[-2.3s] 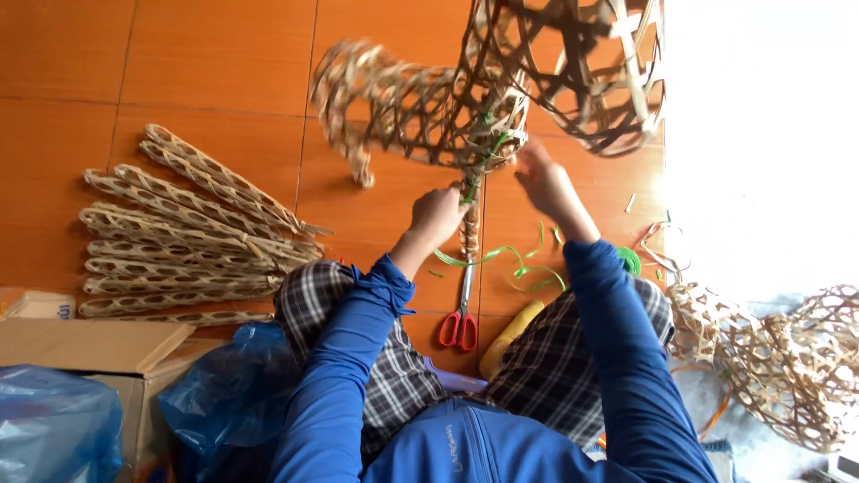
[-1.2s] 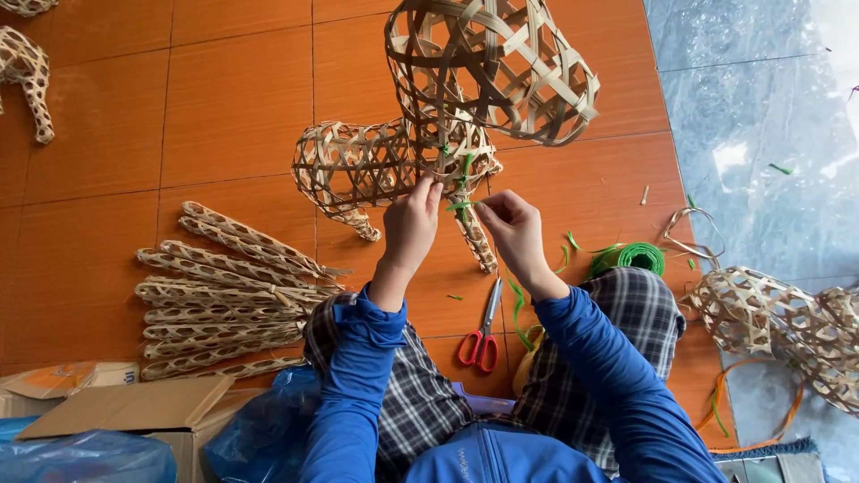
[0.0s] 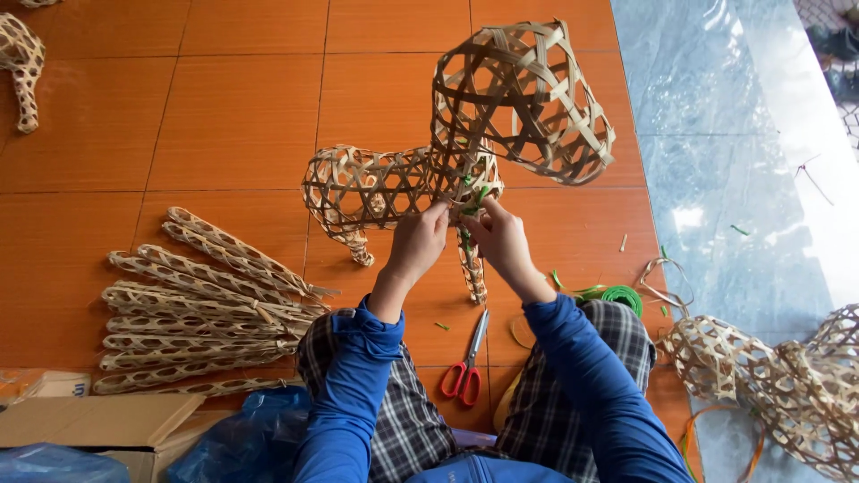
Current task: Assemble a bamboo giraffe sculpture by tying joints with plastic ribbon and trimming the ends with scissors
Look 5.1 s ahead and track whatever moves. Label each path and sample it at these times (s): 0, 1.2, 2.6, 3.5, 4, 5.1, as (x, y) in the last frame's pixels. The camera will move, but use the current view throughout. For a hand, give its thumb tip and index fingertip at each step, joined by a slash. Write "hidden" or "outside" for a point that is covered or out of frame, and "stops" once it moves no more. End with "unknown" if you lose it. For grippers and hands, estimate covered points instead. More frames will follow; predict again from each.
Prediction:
green plastic ribbon strip: (470, 208) (473, 223) (465, 273) (464, 280) (485, 307) (588, 267)
left hand: (445, 212)/(452, 211) (468, 234)/(468, 229) (459, 235)/(453, 239) (445, 234)/(445, 238) (476, 237)/(480, 238) (484, 233)/(487, 231)
right hand: (466, 218)/(470, 206) (480, 247)/(496, 194) (465, 233)/(457, 221) (487, 216)/(492, 225) (493, 228)/(493, 229) (500, 239)/(484, 235)

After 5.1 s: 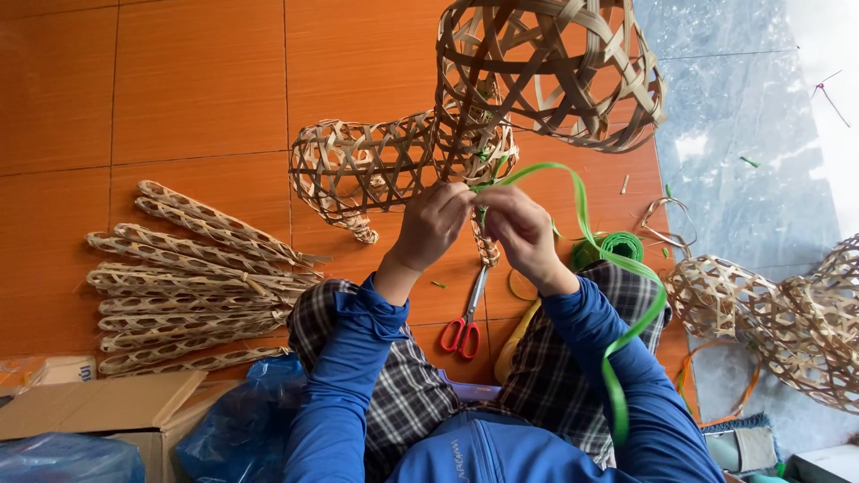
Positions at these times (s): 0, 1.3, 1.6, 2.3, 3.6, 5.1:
woven bamboo giraffe with green ties: (440, 148) (440, 148) (440, 148) (440, 148) (376, 153) hidden
red-handled scissors: (467, 318) (467, 318) (467, 318) (467, 318) (540, 316) (482, 330)
green plastic ribbon strip: (588, 235) (523, 163) (506, 171) (571, 218) (536, 309) hidden
left hand: (473, 198)/(477, 196) (465, 200)/(464, 191) (467, 204)/(464, 196) (463, 207)/(462, 214) (462, 200)/(463, 203) (417, 197)/(405, 207)
right hand: (490, 208)/(473, 204) (474, 198)/(467, 190) (474, 207)/(465, 204) (494, 203)/(490, 200) (533, 328)/(523, 325) unknown

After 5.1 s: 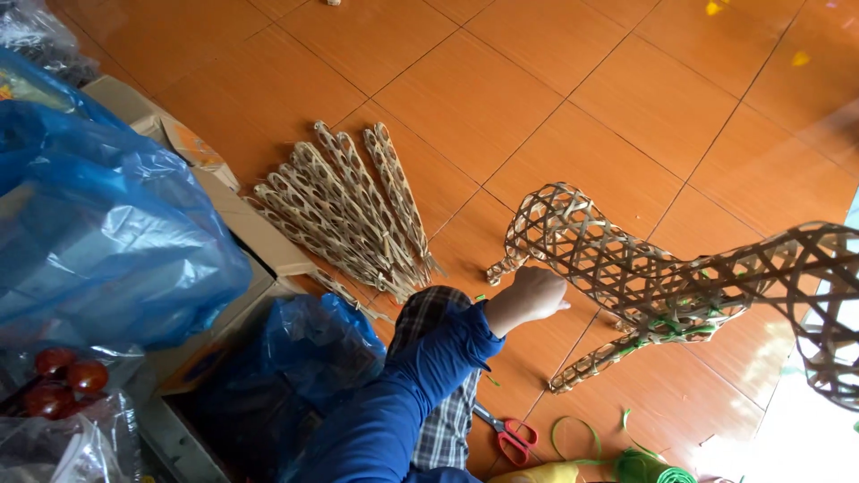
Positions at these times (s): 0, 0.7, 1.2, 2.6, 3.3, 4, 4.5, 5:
left hand: (566, 300)/(546, 298) (556, 313)/(543, 296) (554, 320)/(537, 310) (519, 331)/(518, 314) (533, 348)/(531, 329) (523, 348)/(521, 330) (531, 349)/(531, 330) (524, 342)/(521, 324)

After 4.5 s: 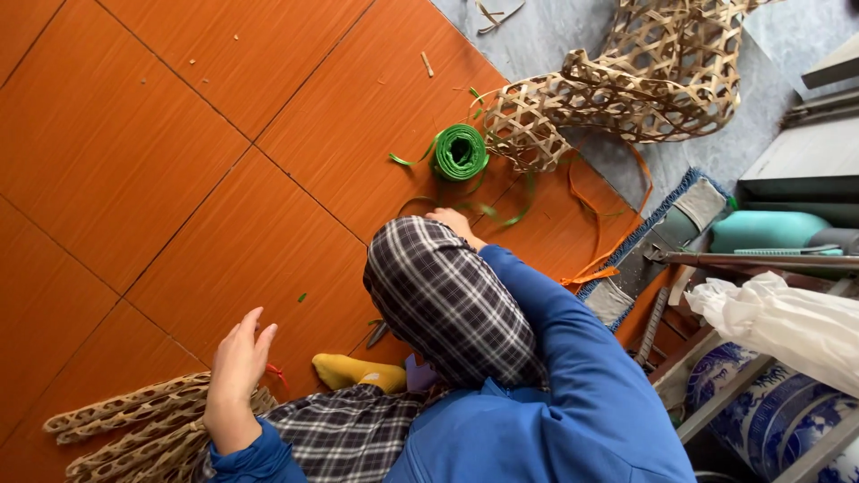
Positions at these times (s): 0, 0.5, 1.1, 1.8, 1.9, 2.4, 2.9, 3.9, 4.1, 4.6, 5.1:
woven bamboo giraffe frame: (651, 99) (651, 99) (643, 46) (216, 139) (225, 199) (217, 265) (258, 228) (310, 201) (308, 204) (307, 204) (353, 204)
woven bamboo giraffe frame: (674, 27) (674, 27) outside outside (248, 101) outside stops
red-handled scissors: (380, 330) (380, 330) (380, 330) (380, 330) (380, 330) (426, 284) (423, 318) (276, 267) (270, 263) (288, 237) (423, 258)
green plastic ribbon strip: (507, 217) (474, 193) (474, 193) (474, 193) (474, 193) (474, 193) (474, 193) hidden hidden hidden hidden
left hand: (272, 329)/(259, 313) (268, 331)/(256, 319) (276, 326)/(265, 312) (246, 340)/(229, 318) (246, 344)/(228, 325) (265, 353)/(252, 336) (343, 286)/(329, 275) (357, 293)/(351, 266) (357, 295)/(352, 267) (350, 279)/(350, 279) (354, 288)/(351, 290)
right hand: (434, 227)/(432, 225) (422, 221)/(410, 212) (611, 20)/(588, 28) (288, 108)/(295, 110) (290, 199)/(283, 193) (455, 268)/(450, 258) (449, 303)/(430, 285) (285, 237)/(317, 255) (276, 237)/(315, 249) (291, 230)/(314, 231) (400, 255)/(414, 251)

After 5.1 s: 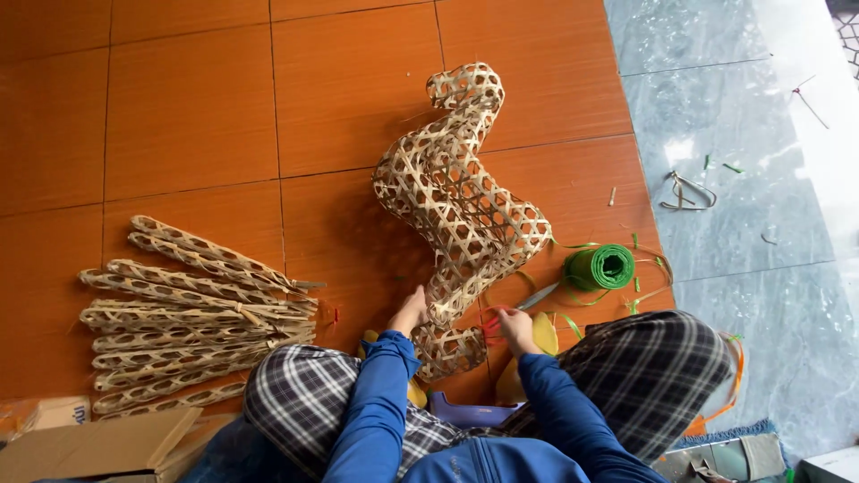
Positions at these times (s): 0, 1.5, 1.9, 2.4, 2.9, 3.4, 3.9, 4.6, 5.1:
woven bamboo giraffe frame: (481, 241) (470, 134) (401, 123) (387, 131) (412, 103) (414, 103) (398, 94) (412, 107) (411, 113)
thin curved bamboo offcut: hidden (565, 114) (795, 194) (760, 245) stops
left hand: (427, 294)/(415, 294) (417, 253)/(414, 221) (416, 233)/(387, 205) (386, 205)/(379, 189) (385, 203)/(401, 157) (393, 209)/(369, 134) (378, 185)/(380, 188) (446, 213)/(393, 134) (428, 194)/(381, 131)
right hand: (494, 299)/(500, 306) (584, 122)/(587, 121) (709, 149)/(706, 155) (428, 299)/(409, 226) (438, 223)/(442, 155) (434, 201)/(423, 192) (437, 196)/(436, 188) (453, 194)/(456, 189) (461, 198)/(459, 192)

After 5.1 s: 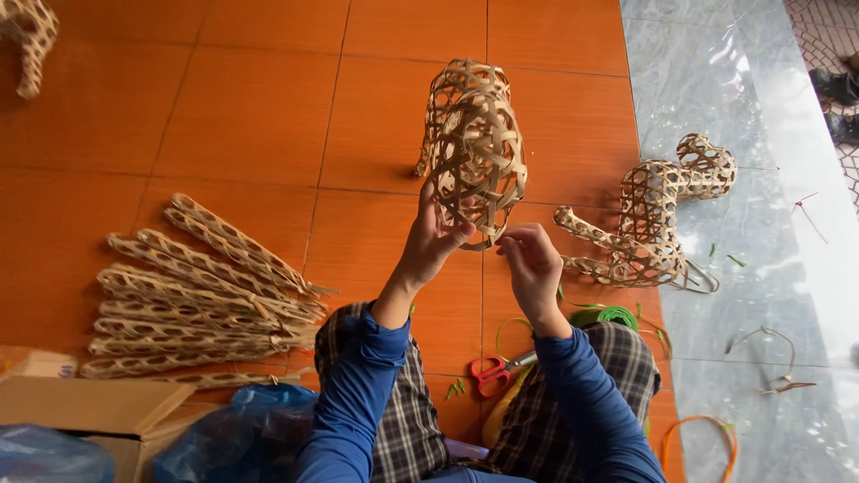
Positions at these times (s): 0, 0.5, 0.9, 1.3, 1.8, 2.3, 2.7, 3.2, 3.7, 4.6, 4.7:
woven bamboo giraffe frame: (472, 150) (487, 162) (491, 150) (489, 151) (477, 163) (430, 163) (465, 172) (458, 166) (354, 147) (409, 153) (412, 153)
red-handled scissors: (506, 368) (506, 368) (506, 368) (506, 368) (506, 368) (506, 368) (506, 368) (506, 368) (533, 367) (451, 288) (451, 289)
left hand: (481, 222)/(443, 161) (490, 235)/(455, 163) (467, 227)/(461, 159) (483, 240)/(463, 162) (461, 236)/(435, 170) (418, 225)/(396, 167) (455, 253)/(441, 193) (465, 250)/(449, 194) (366, 202)/(368, 179) (447, 229)/(409, 186) (442, 234)/(422, 199)
right hand: (504, 235)/(503, 230) (480, 240)/(479, 233) (484, 230)/(495, 213) (491, 227)/(492, 228) (484, 243)/(491, 258) (463, 245)/(465, 227) (467, 248)/(469, 237) (481, 242)/(493, 223) (508, 359)/(527, 362) (453, 302)/(428, 291) (457, 304)/(432, 294)

